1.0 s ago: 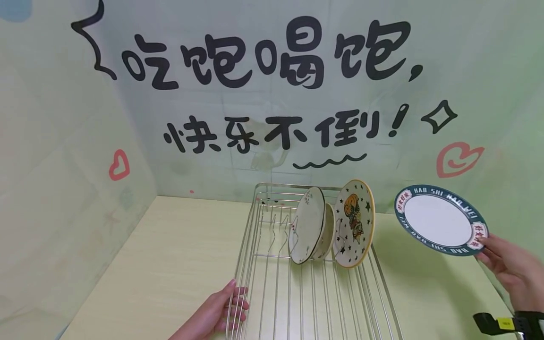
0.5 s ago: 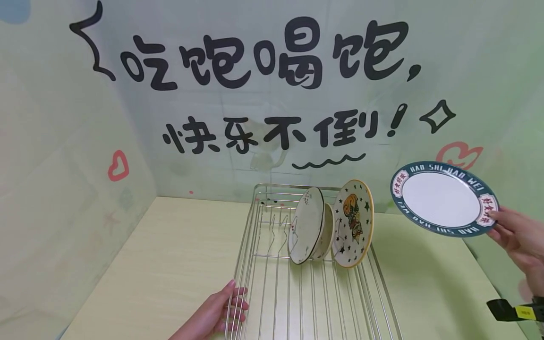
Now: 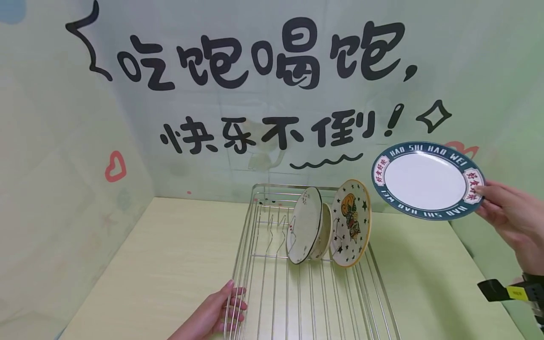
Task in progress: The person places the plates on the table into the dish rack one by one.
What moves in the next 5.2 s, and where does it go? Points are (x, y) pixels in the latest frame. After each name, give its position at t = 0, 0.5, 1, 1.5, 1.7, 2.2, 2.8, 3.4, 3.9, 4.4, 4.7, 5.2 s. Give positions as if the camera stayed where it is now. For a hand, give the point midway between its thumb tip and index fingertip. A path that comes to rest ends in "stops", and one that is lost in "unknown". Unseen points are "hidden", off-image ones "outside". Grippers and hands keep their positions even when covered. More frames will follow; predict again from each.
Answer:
white plate with teal lettered rim: (428, 181) (391, 170) (344, 175) (323, 182) (312, 187) (298, 203) (297, 210) (298, 210) (293, 217) (290, 212) (287, 213) (284, 215)
right hand: (461, 176) (427, 165) (377, 158) (350, 163) (339, 166) (317, 180) (307, 185) (305, 185) (300, 189) (297, 189) (294, 191) (290, 196)

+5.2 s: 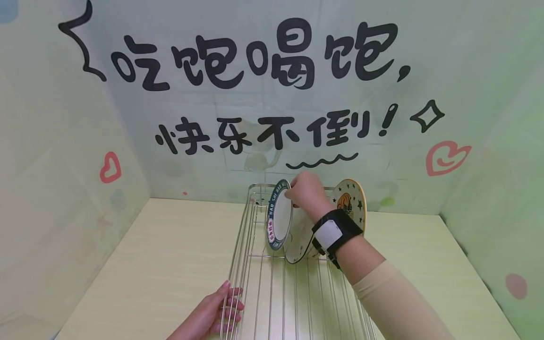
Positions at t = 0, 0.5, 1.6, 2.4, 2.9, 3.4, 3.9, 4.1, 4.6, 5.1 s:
right hand: (286, 196) (285, 195) (279, 197) (278, 201) (278, 204) (283, 202) (284, 204) (284, 204) (280, 182) (295, 194)

